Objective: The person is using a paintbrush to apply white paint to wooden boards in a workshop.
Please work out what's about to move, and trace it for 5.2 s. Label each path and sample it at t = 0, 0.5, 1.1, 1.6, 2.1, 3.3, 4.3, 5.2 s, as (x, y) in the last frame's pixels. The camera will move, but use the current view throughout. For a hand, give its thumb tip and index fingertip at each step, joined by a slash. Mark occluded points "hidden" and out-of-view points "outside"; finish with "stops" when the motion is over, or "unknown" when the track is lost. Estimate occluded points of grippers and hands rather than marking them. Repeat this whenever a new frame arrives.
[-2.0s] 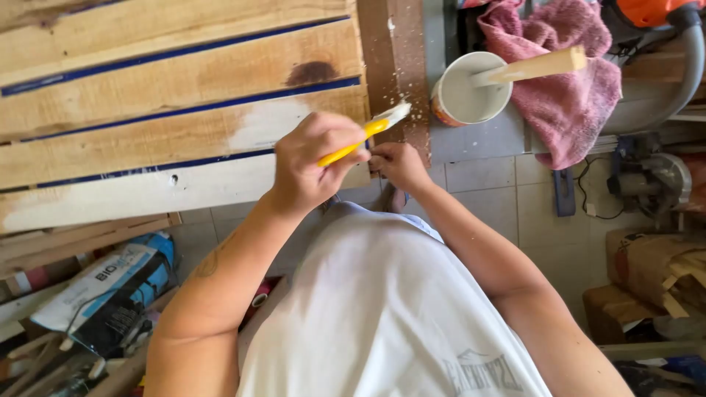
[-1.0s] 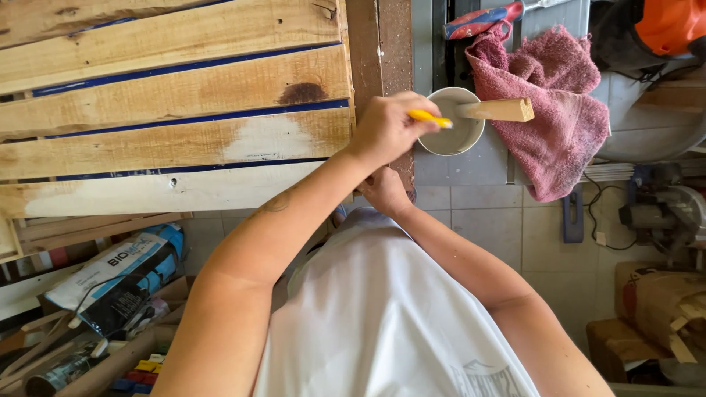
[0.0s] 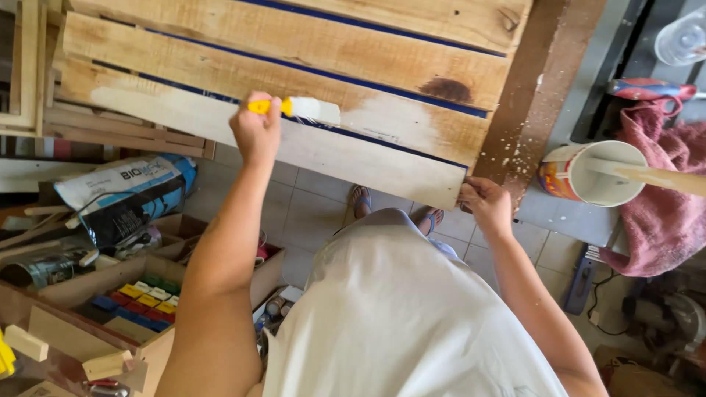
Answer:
yellow-handled paintbrush: (292, 107) (333, 118) (291, 83) (375, 104) (605, 176) (454, 115) (427, 131) (458, 122)
left hand: (277, 99)/(271, 100) (332, 117)/(327, 115) (289, 79)/(287, 77) (372, 100)/(370, 100) (603, 181)/(613, 183) (442, 91)/(429, 92) (420, 121)/(415, 120) (465, 117)/(461, 123)
right hand: (463, 187)/(466, 179) (464, 184)/(465, 178) (462, 185)/(463, 180) (474, 184)/(480, 178) (539, 180)/(639, 175) (498, 201)/(513, 199) (496, 189)/(502, 189) (494, 191)/(500, 192)

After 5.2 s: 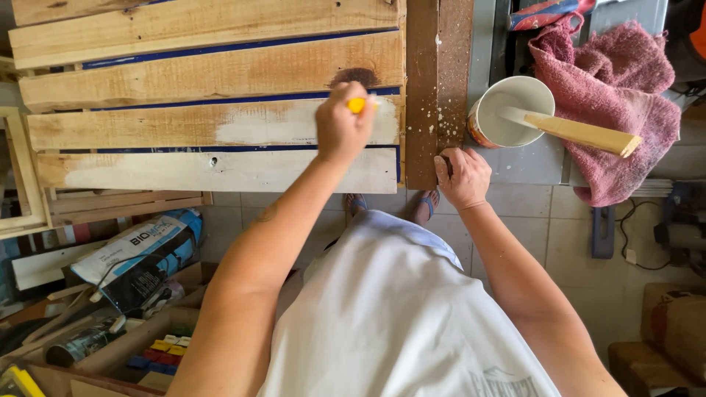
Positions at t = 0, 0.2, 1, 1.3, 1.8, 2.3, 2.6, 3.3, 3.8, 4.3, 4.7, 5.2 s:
yellow-handled paintbrush: (362, 105) (367, 92) (379, 130) (376, 137) (346, 138) (360, 130) (373, 93) (249, 103) (245, 108) (261, 126) (317, 157) (248, 150)
left hand: (367, 98)/(364, 105) (366, 84)/(361, 91) (391, 139)/(379, 139) (379, 139)/(373, 142) (345, 139)/(339, 143) (361, 132)/(357, 133) (379, 97)/(369, 96) (251, 102)/(243, 99) (238, 107)/(235, 105) (255, 119)/(249, 119) (318, 160)/(321, 161) (246, 160)/(252, 161)

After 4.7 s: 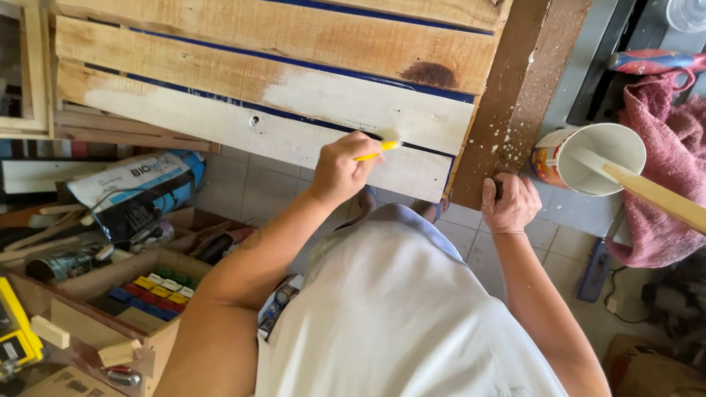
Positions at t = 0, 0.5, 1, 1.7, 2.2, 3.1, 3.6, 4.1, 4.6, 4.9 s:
yellow-handled paintbrush: (379, 150) (304, 121) (243, 107) (337, 94) (279, 66) (391, 111) (572, 164) (580, 133) (451, 114) (272, 103)
left hand: (379, 152)/(384, 155) (299, 131)/(306, 134) (235, 111)/(237, 110) (332, 86)/(330, 89) (273, 53)/(269, 62) (393, 119)/(388, 111) (579, 172)/(580, 166) (592, 116)/(586, 114) (425, 86)/(419, 88) (244, 95)/(241, 94)
right hand: (488, 181)/(497, 180) (488, 181)/(497, 180) (488, 181)/(499, 181) (488, 179)/(498, 179) (493, 178)/(497, 183) (484, 178)/(492, 179) (489, 180)/(503, 180) (489, 178)/(506, 175) (494, 181)/(508, 174) (501, 175)/(514, 176)

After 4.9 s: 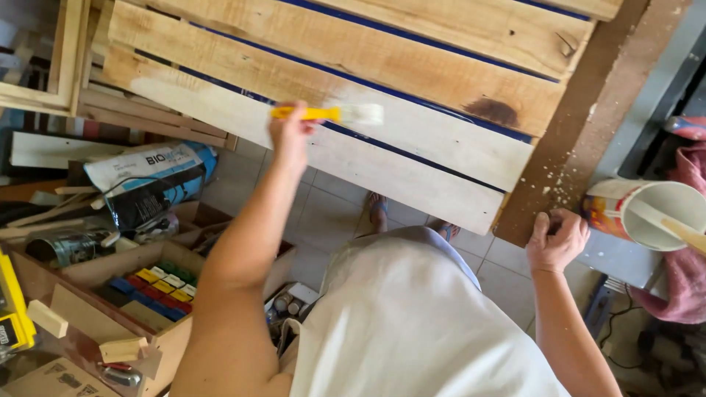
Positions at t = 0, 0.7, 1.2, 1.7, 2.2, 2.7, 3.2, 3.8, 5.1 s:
yellow-handled paintbrush: (328, 114) (312, 119) (323, 103) (344, 96) (365, 93) (335, 75) (259, 44) (250, 47) (257, 95)
left hand: (303, 102)/(299, 101) (305, 120)/(306, 119) (317, 97)/(317, 99) (342, 89)/(340, 90) (371, 94)/(365, 96) (338, 74)/(339, 76) (259, 34)/(256, 37) (243, 32)/(236, 40) (251, 102)/(254, 102)

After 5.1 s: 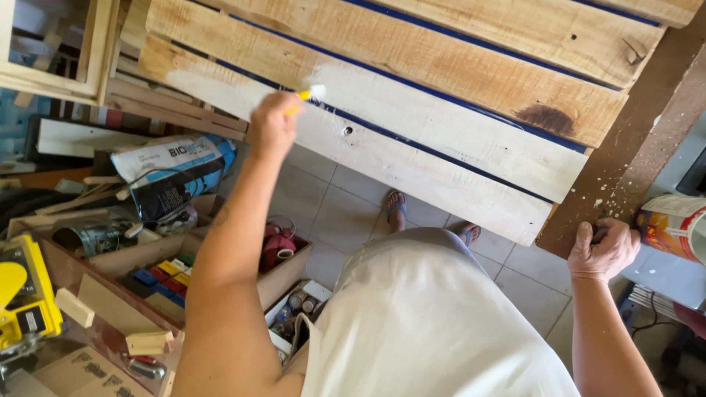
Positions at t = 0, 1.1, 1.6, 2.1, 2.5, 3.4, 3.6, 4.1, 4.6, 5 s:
yellow-handled paintbrush: (302, 98) (344, 110) (473, 147) outside outside (523, 147) (390, 112) (203, 60) (200, 61) (263, 78)
left hand: (295, 105)/(299, 106) (336, 110)/(338, 106) (471, 148)/(467, 145) outside outside (497, 122)/(487, 126) (358, 105)/(357, 105) (198, 54)/(198, 56) (193, 57)/(192, 59) (256, 73)/(257, 71)
right hand: (586, 225)/(601, 225) (583, 223)/(594, 224) (562, 218)/(578, 216) (570, 216)/(588, 209) (553, 216)/(571, 205) (563, 221)/(580, 215) (584, 220)/(595, 215) (612, 216)/(608, 222) (608, 216)/(612, 222) (604, 214)/(609, 221)

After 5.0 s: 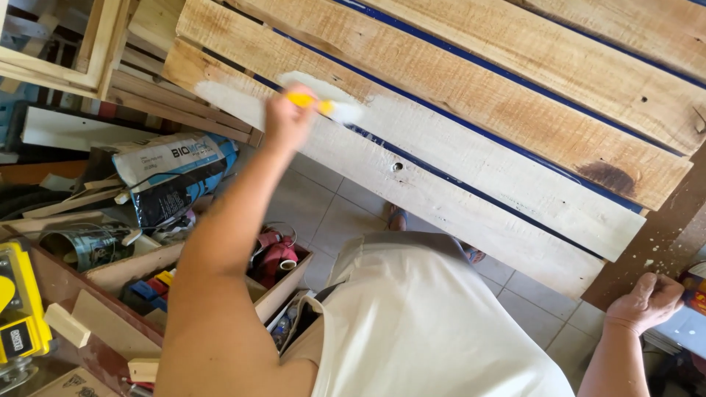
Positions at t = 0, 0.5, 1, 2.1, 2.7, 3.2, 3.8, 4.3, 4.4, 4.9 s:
yellow-handled paintbrush: (322, 106) (355, 97) (380, 93) (398, 85) (355, 85) (302, 44) (302, 46) (417, 92) (376, 78) (393, 127)
left hand: (315, 100)/(317, 99) (351, 88)/(352, 89) (382, 89)/(378, 93) (406, 79)/(398, 88) (355, 69)/(355, 79) (291, 20)/(287, 22) (291, 16)/(287, 20) (420, 69)/(415, 73) (376, 55)/(372, 57) (403, 128)/(385, 130)
right hand: (656, 275)/(655, 279) (652, 274)/(655, 278) (651, 273)/(653, 279) (646, 268)/(649, 277) (644, 266)/(648, 275) (643, 266)/(647, 277) (642, 270)/(647, 276) stops

